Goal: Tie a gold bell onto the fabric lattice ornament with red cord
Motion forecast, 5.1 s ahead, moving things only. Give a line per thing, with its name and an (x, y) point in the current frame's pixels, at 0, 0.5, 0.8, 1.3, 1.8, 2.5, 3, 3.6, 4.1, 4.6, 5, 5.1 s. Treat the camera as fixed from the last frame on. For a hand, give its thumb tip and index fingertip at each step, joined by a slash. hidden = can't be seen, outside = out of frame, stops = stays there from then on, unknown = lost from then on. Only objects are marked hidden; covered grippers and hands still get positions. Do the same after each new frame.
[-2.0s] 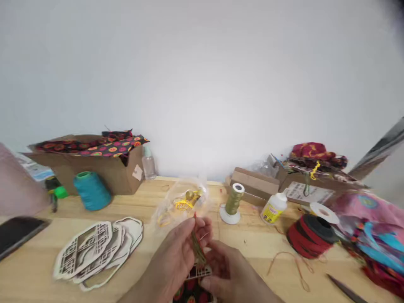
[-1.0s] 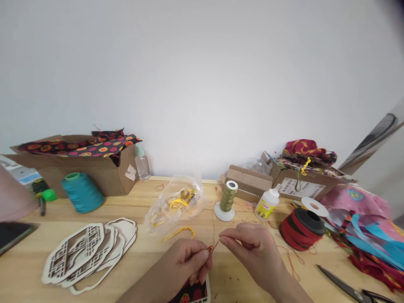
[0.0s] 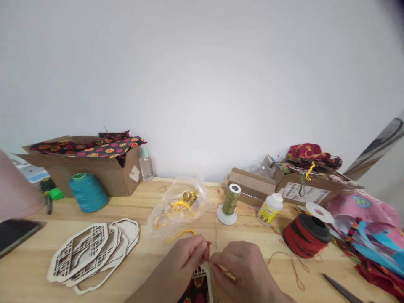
red cord with olive-green tassel: (208, 248) (219, 264) (210, 249) (207, 244) (213, 248) (213, 250) (213, 252) (212, 240) (212, 243) (212, 245) stops
left hand: (209, 240)/(204, 263) (216, 267)/(215, 289) (207, 247)/(207, 266) (208, 236)/(206, 259) (214, 245)/(208, 270) (213, 246)/(210, 270) (214, 251)/(215, 272) (213, 240)/(211, 253) (212, 239)/(211, 252) (212, 242)/(211, 258) (210, 239)/(213, 259) (218, 256)/(218, 258)
right hand: (215, 260)/(213, 274) (218, 246)/(217, 260) (216, 254)/(212, 265) (215, 265)/(213, 258) (219, 235)/(224, 250) (215, 244)/(213, 246) (214, 247)/(215, 254) (218, 239)/(211, 229) (215, 241)/(207, 239) (215, 246)/(206, 242) (215, 243)/(208, 243) (214, 244)/(208, 246)

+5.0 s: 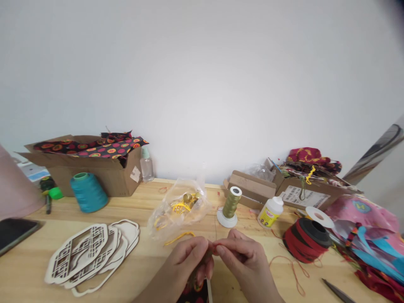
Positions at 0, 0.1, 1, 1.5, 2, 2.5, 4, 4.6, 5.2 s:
red cord with olive-green tassel: (211, 248) (212, 250) (215, 248) (212, 244) (216, 257) (213, 249) (218, 257) (223, 275) (218, 262)
left hand: (212, 242)/(214, 263) (220, 259)/(219, 261) (214, 247)/(211, 268) (210, 241)/(212, 257) (216, 254)/(215, 276) (212, 247)/(211, 267) (216, 258)/(215, 273) (218, 275)/(207, 299) (214, 260)/(208, 283)
right hand: (217, 246)/(209, 246) (216, 247)/(209, 249) (217, 251)/(210, 246) (222, 247)/(216, 252) (214, 250)/(212, 261) (220, 260)/(218, 269) (227, 249)/(218, 252) (221, 250)/(221, 263) (224, 254)/(225, 267)

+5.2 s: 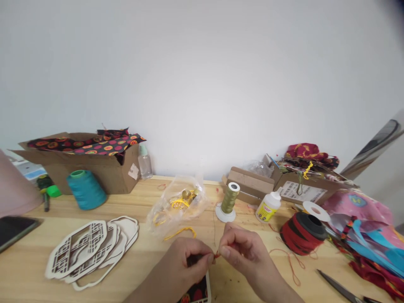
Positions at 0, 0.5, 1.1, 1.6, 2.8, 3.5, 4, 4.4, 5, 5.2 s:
red cord with olive-green tassel: (216, 256) (220, 264) (214, 253) (210, 241) (210, 240) (211, 243) (209, 238) (218, 254) (212, 240) (213, 240)
left hand: (212, 254)/(206, 276) (217, 264)/(200, 283) (215, 257)/(213, 268) (206, 245)/(212, 250) (207, 241)/(210, 250) (206, 243)/(209, 254) (207, 239)/(211, 246) (213, 254)/(217, 261) (207, 242)/(212, 249) (211, 242)/(214, 253)
right hand: (221, 248)/(223, 260) (214, 241)/(216, 251) (221, 247)/(218, 259) (214, 247)/(212, 260) (217, 250)/(215, 258) (212, 241)/(210, 250) (217, 246)/(216, 256) (216, 242)/(217, 252) (217, 245)/(215, 258) (220, 242)/(214, 248)

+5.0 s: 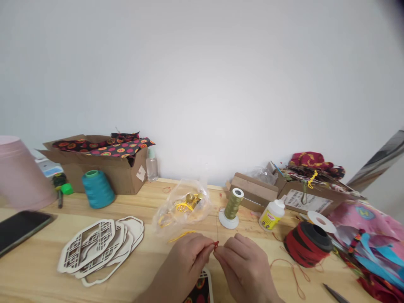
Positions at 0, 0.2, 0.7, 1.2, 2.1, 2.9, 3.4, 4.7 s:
red cord with olive-green tassel: (216, 244) (217, 244) (217, 250) (217, 247) (217, 252) (213, 240) (215, 251) (217, 239)
left hand: (211, 245)/(216, 253) (215, 246)/(217, 257) (215, 244)/(220, 261) (216, 251)/(220, 258) (216, 254)/(220, 268) (211, 238)/(212, 251) (216, 253)/(216, 266) (211, 246)/(217, 246)
right hand: (222, 249)/(218, 262) (225, 246)/(218, 252) (222, 249)/(218, 256) (222, 248)/(218, 254) (222, 247)/(219, 252) (220, 247)/(214, 249) (223, 250)/(222, 263) (217, 241)/(214, 248)

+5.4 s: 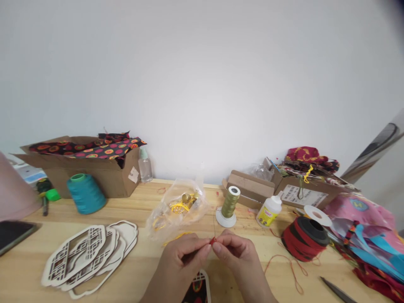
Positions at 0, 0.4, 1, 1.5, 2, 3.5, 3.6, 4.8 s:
red cord with olive-green tassel: (213, 242) (211, 241) (213, 249) (212, 251) stops
left hand: (210, 247)/(215, 258) (210, 240)/(215, 246) (211, 248)/(210, 261) (210, 247)/(206, 265) stops
right hand: (213, 245)/(210, 248) (214, 247)/(210, 250) (216, 246)/(211, 247) (217, 247)/(209, 248) (219, 251)/(210, 250) (223, 247)/(221, 254) (218, 251)/(217, 256) (219, 252)/(222, 255)

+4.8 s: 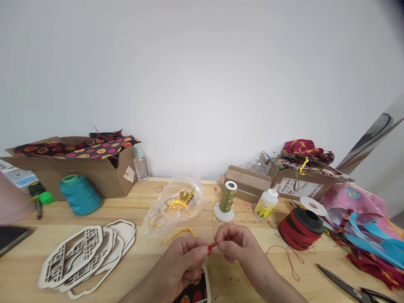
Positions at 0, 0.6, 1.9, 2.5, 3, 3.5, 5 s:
left hand: (209, 244)/(204, 259) (211, 248)/(209, 258) (210, 249)/(209, 258) (215, 251)/(210, 263) (209, 248)/(207, 257) (211, 248)/(207, 261) (210, 245)/(214, 250)
right hand: (216, 246)/(219, 248) (216, 242)/(219, 247) (219, 250)/(220, 250) (219, 255)/(218, 255) (220, 235)/(219, 246) (215, 238)/(221, 245) (211, 244)/(212, 246)

